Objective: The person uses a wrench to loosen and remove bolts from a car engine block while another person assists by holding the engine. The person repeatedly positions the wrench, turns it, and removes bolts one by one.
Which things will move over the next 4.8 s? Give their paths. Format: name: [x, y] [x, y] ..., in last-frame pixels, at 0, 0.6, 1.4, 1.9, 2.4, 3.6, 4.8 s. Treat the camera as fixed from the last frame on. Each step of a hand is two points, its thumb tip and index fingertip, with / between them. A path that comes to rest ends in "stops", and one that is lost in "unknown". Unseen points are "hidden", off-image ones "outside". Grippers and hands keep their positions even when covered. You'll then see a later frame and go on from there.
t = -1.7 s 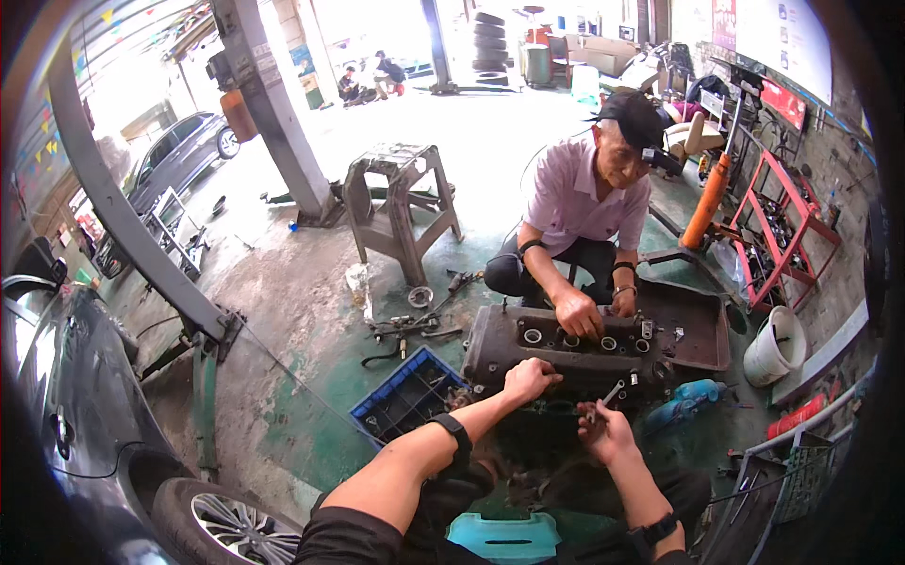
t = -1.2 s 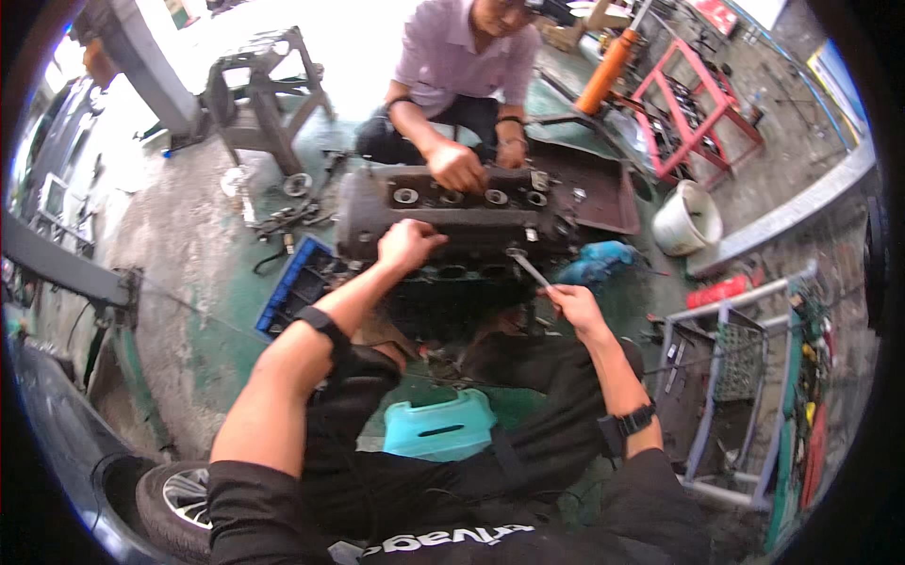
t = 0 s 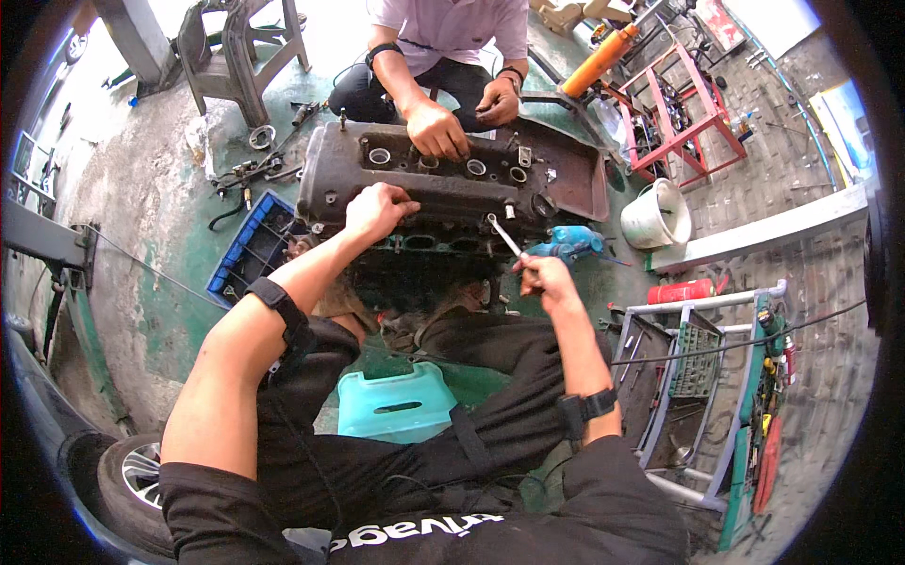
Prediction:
silver combination wrench: [508, 240] [462, 209] [502, 237] [512, 235] [465, 231] [608, 344] [520, 228]
left hand: [419, 207]/[406, 204] [416, 207]/[401, 205] [418, 206]/[405, 204] [419, 207]/[406, 205] [420, 206]/[406, 202] [400, 216]/[392, 197] [432, 243]/[411, 235]
right hand: [522, 254]/[516, 270] [456, 215]/[441, 224] [520, 245]/[517, 262] [530, 246]/[524, 263] [450, 224]/[430, 232] [627, 392]/[604, 391] [547, 230]/[547, 229]

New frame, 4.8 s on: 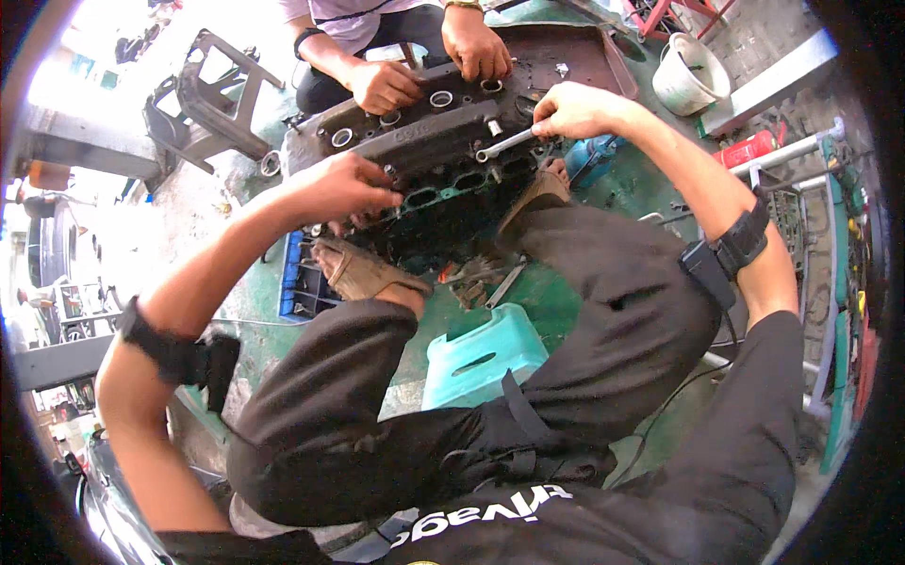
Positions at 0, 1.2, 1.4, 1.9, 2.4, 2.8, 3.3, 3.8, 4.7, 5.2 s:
silver combination wrench: [511, 141] [514, 147] [511, 149] [511, 156] [415, 148] [479, 180] [514, 153] [484, 172] [510, 158] [507, 156]
left hand: [398, 205]/[385, 203] [397, 173]/[387, 166] [395, 175]/[386, 175] [395, 173]/[387, 176] [388, 176]/[383, 171] [399, 174]/[390, 174] [397, 174]/[389, 168] [394, 162]/[379, 164] [398, 169]/[384, 176] [397, 171]/[383, 176]
right hand: [539, 132]/[544, 130] [541, 148]/[543, 162] [537, 151]/[541, 166] [533, 166]/[541, 186] [407, 145]/[381, 151] [500, 189]/[505, 197] [535, 160]/[534, 169] [484, 192]/[468, 206] [529, 170]/[524, 184] [526, 165]/[523, 181]

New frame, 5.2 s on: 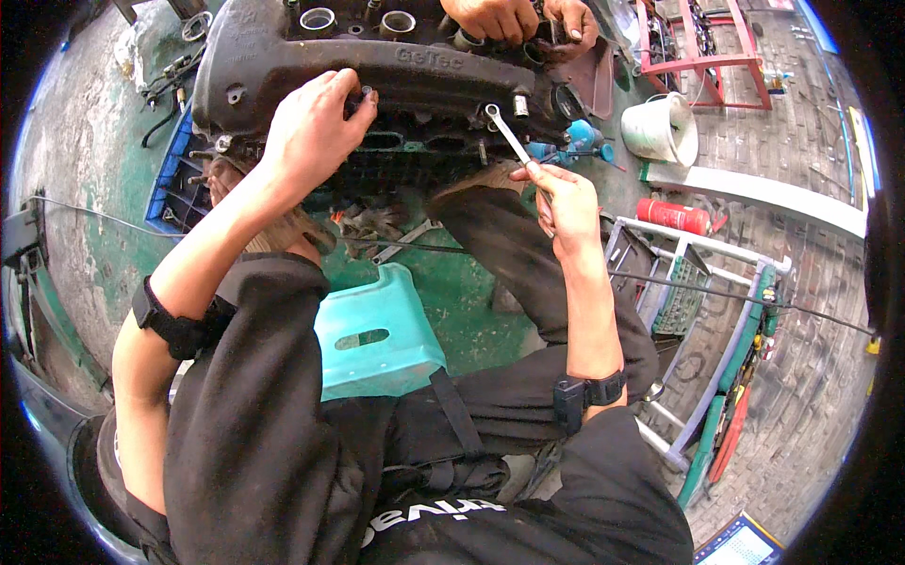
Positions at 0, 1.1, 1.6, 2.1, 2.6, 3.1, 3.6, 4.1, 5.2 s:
silver combination wrench: [513, 141] [510, 146] [510, 147] [465, 147] [488, 148] [491, 146] [493, 146] [510, 145] [515, 153]
left hand: [374, 96]/[348, 94] [372, 101]/[348, 92] [370, 108]/[348, 99] [379, 121]/[356, 111] [382, 116]/[361, 110] [400, 112]/[368, 110] [388, 103]/[382, 104] [391, 96]/[370, 96] [365, 113]/[362, 99]
right hand: [533, 164]/[517, 177] [528, 175]/[504, 195] [527, 167]/[505, 191] [453, 144]/[420, 160] [494, 155]/[465, 170] [494, 156]/[469, 171] [501, 158]/[477, 174] [520, 157]/[506, 162] [532, 177]/[516, 195]

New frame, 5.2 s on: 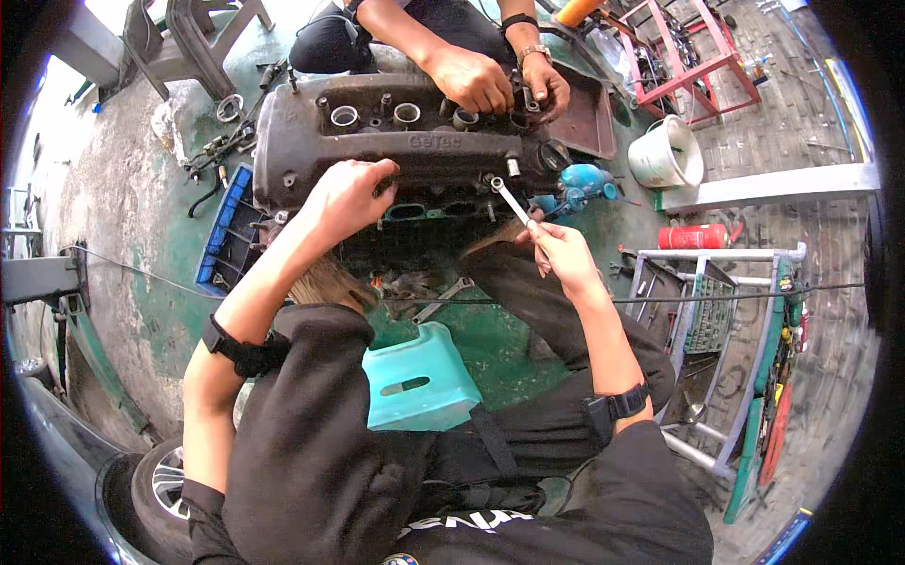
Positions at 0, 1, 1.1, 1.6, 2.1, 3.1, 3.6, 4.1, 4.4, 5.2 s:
silver combination wrench: [516, 208] [441, 155] [453, 160] [514, 199] [508, 199] [446, 197] [450, 207] [502, 197] [518, 198] [485, 211]
right hand: [533, 225]/[523, 243] [443, 156]/[419, 159] [448, 172]/[421, 185] [530, 216]/[524, 223] [521, 212]/[519, 219] [435, 190]/[413, 201] [444, 205]/[417, 213] [507, 220]/[500, 227] [533, 214]/[528, 220] [479, 211]/[469, 227]

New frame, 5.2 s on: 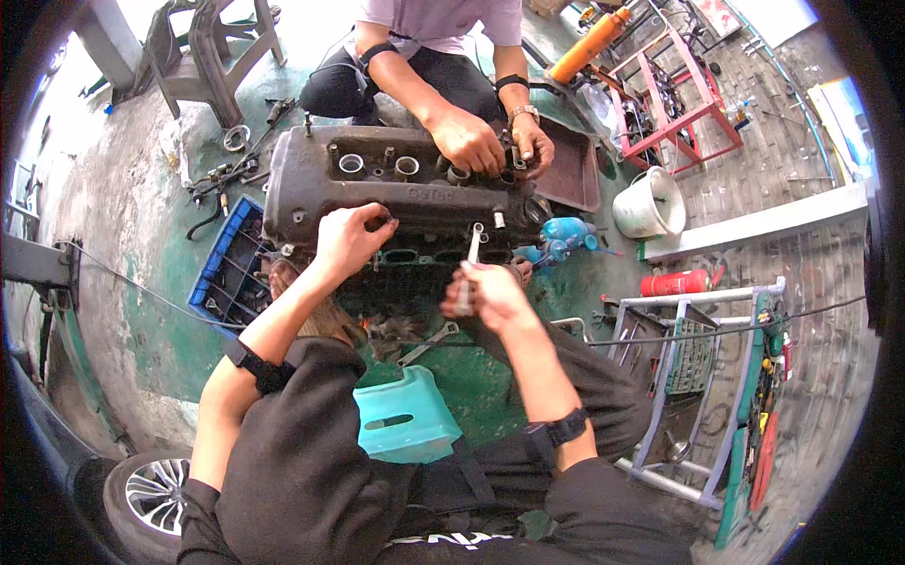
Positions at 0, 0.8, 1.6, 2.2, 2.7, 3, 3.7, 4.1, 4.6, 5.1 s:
silver combination wrench: [472, 258] [495, 250] [499, 250] [455, 239] [504, 242] [505, 237] [448, 221] [485, 243] [502, 242] [506, 239]
right hand: [466, 259]/[457, 273] [509, 263]/[500, 271] [512, 262]/[506, 280] [452, 237]/[428, 243] [522, 251]/[515, 269] [525, 241]/[525, 260] [447, 206]/[418, 201] [496, 258]/[499, 285] [518, 249]/[528, 274] [523, 245]/[536, 271]

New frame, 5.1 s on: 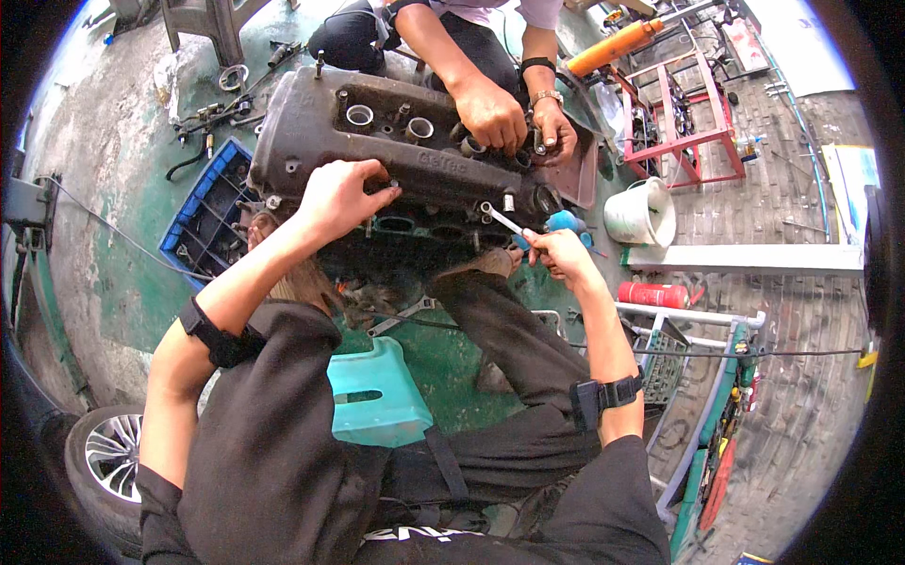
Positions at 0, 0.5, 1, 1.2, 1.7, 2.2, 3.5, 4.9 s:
silver combination wrench: [509, 223] [496, 240] [458, 220] [460, 236] [506, 226] [481, 238] [510, 226] [440, 212]
right hand: [526, 233]/[535, 263] [502, 250]/[502, 276] [454, 218]/[430, 222] [470, 265]/[456, 273] [527, 239]/[521, 252] [476, 257]/[465, 272] [533, 239]/[524, 254] [428, 196]/[402, 197]

